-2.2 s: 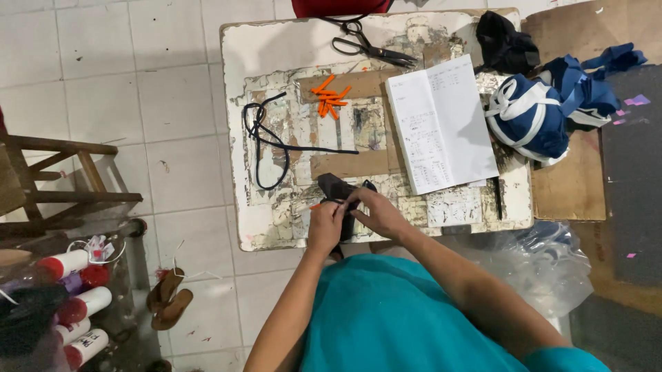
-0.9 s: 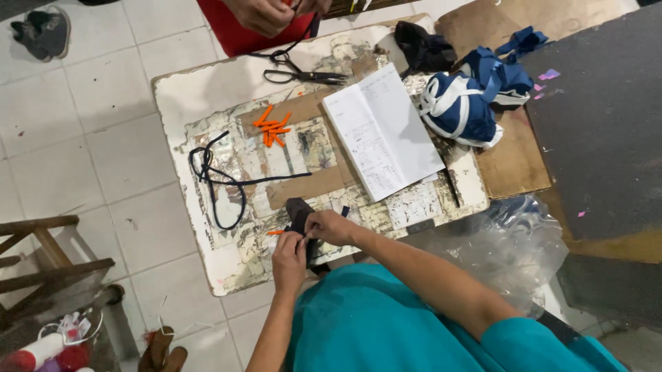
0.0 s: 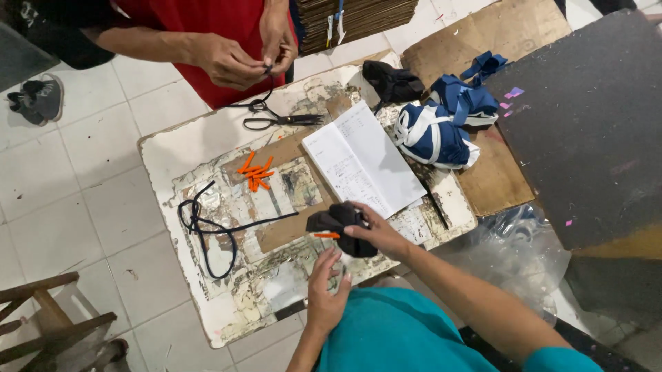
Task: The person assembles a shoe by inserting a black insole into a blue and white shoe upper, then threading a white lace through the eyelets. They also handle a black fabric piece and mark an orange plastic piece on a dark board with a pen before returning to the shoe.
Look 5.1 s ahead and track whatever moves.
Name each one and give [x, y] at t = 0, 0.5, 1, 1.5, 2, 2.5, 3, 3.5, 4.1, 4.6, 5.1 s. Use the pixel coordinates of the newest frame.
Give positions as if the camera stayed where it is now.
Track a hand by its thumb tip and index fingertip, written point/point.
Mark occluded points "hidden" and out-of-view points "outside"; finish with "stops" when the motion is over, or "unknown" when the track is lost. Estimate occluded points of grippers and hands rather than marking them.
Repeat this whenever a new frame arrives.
black fabric bundle: [343, 227] [347, 70] [360, 93] stops
blue and white fabric bundle: [434, 135] [434, 135] [434, 135] [432, 136] [467, 148] [317, 261] [274, 277] [271, 279] [269, 274] stops
left hand: [348, 275]/[341, 252] [318, 256]/[309, 247] [329, 247]/[322, 241] [384, 183]/[380, 176] [350, 247]/[348, 237] [256, 270]/[262, 260] [258, 320]/[256, 326] [293, 335]/[298, 325] [264, 307]/[268, 307] [267, 302]/[264, 294] [261, 304]/[260, 294]
right hand: [347, 230]/[345, 205] [345, 70]/[357, 54] [436, 111]/[439, 100] [443, 154]/[450, 106] [501, 160]/[475, 132] [331, 284]/[323, 256] [303, 281]/[301, 259] [290, 286]/[291, 288] [281, 295]/[271, 267] [292, 265]/[293, 256] [274, 259]/[272, 254]

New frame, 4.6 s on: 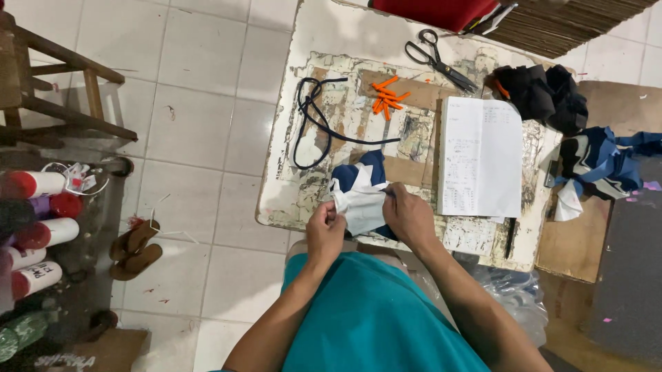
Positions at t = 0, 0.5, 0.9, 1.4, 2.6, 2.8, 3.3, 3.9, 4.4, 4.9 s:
black pen: [511, 238] [511, 238] [511, 238] hidden [510, 236] [503, 256] [499, 235] [497, 224] [518, 241] [593, 279]
navy cord with orange tag: hidden hidden hidden [449, 94] [430, 125] [416, 124] [444, 169] [440, 166] [466, 175] [517, 234]
left hand: [342, 216]/[341, 207] [342, 214]/[343, 205] [337, 212]/[341, 207] [319, 215]/[313, 203] [426, 155]/[422, 145] [414, 154]/[406, 146] [453, 227]/[456, 229] [462, 234]/[461, 229] [497, 254]/[489, 238] [568, 301]/[554, 292]
right hand: [387, 199]/[387, 193] [370, 184]/[370, 179] [374, 205]/[367, 193] [483, 218]/[484, 205] [507, 241]/[501, 243] [503, 262]/[498, 263] [492, 250]/[488, 240] [471, 226]/[469, 226] [504, 246]/[503, 246] [578, 292]/[575, 288]

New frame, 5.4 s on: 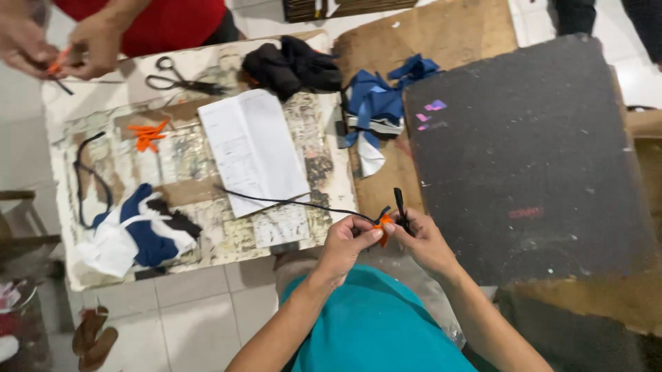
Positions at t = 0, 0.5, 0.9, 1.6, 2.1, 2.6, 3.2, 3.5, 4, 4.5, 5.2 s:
black pen: [401, 211] [485, 192] [489, 164] [493, 153] [486, 157] [480, 162] [494, 171] [489, 166] [487, 163] [498, 158] [561, 184]
navy cord with orange tag: [305, 204] [373, 194] [384, 184] [386, 180] [387, 179] [392, 177] [399, 174] [395, 177] [394, 176] [391, 176] [398, 172]
left hand: [384, 234]/[375, 229] [457, 206]/[450, 203] [463, 178]/[455, 173] [466, 165]/[469, 156] [475, 169]/[478, 154] [480, 178]/[484, 157] [483, 188]/[485, 175] [478, 192]/[489, 165] [484, 193]/[495, 158] [483, 192]/[495, 158] [485, 194]/[505, 165]
right hand: [381, 224]/[383, 222] [466, 195]/[467, 201] [477, 171]/[481, 171] [468, 164]/[472, 165] [488, 167]/[482, 158] [493, 169]/[490, 157] [505, 179]/[502, 163] [495, 177]/[501, 173] [494, 174]/[501, 171] [497, 168]/[505, 162] [567, 169]/[529, 169]

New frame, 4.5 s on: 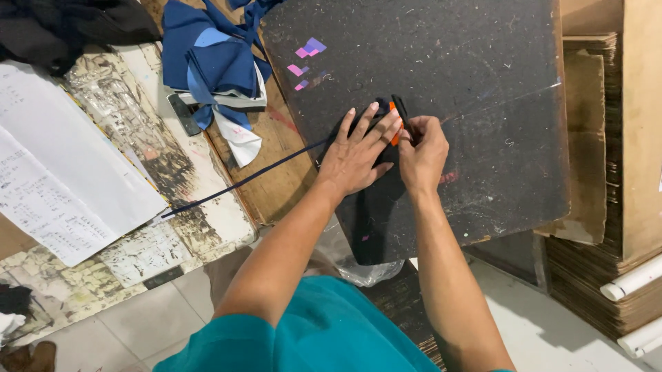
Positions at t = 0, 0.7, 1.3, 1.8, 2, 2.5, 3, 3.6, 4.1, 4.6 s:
black pen: [404, 119] [475, 155] [448, 158] [434, 154] [434, 156] [419, 132] [435, 169] [432, 160] stops
navy cord with orange tag: [274, 165] [277, 164] [279, 161] [283, 159] [284, 157] [286, 155] [279, 161] [284, 157] stops
left hand: [391, 166]/[400, 121] [392, 171]/[411, 133] [390, 176]/[410, 133] [383, 174]/[398, 131] [384, 172]/[400, 129] [384, 167]/[395, 124] [382, 170]/[394, 129] stops
right hand: [404, 133]/[413, 124] [482, 136]/[440, 132] [412, 135]/[411, 129] [401, 134]/[399, 131] [410, 131]/[405, 125] [403, 120]/[416, 112] [428, 137]/[420, 118] [401, 137]/[401, 135] stops

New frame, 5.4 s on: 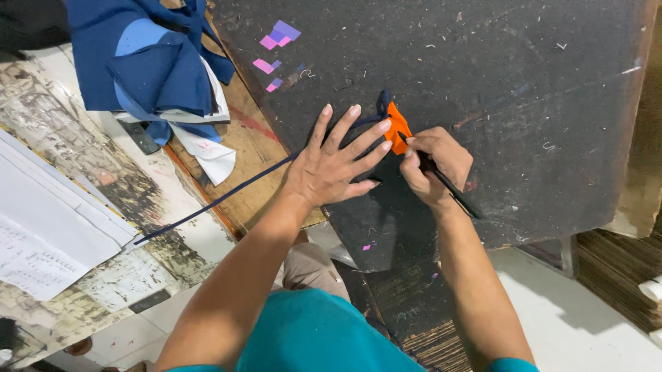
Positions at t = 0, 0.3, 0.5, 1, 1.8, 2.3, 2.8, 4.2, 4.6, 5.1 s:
black pen: [443, 180] [443, 181] [444, 178] [449, 178] [468, 175] hidden hidden [435, 183] [463, 177] [480, 186]
navy cord with orange tag: [261, 175] [261, 175] [262, 174] [262, 174] [263, 174] [279, 164] [285, 167] [261, 173] [260, 175] [254, 185]
left hand: [379, 179]/[397, 141] [382, 178]/[397, 141] [379, 179]/[397, 142] [382, 178]/[397, 141] [377, 184]/[392, 144] [388, 184]/[391, 144] [383, 187]/[396, 158] [379, 175]/[402, 146] [382, 176]/[404, 146] [349, 144]/[339, 139]
right hand: [406, 146]/[405, 143] [409, 147]/[406, 145] [411, 144]/[407, 141] [415, 142]/[414, 138] [432, 142]/[433, 144] unknown

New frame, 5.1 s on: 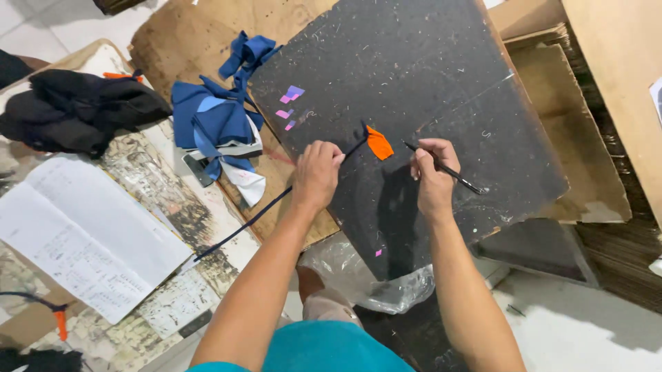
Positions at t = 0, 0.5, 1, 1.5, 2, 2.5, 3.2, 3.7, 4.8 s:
blue and white fabric bundle: [39, 362] [39, 362] [39, 362] [39, 362] [39, 362] [49, 366] [72, 359] [59, 360] [58, 350]
black pen: [446, 169] [331, 267] [219, 238] [200, 254] stops
navy cord with orange tag: [281, 196] [220, 283] outside outside outside outside outside outside outside
left hand: [345, 157]/[338, 156] [214, 344]/[218, 347] outside outside outside outside outside outside outside
right hand: [420, 150]/[421, 146] [319, 283]/[340, 292] [221, 260]/[240, 268] outside outside outside outside outside outside

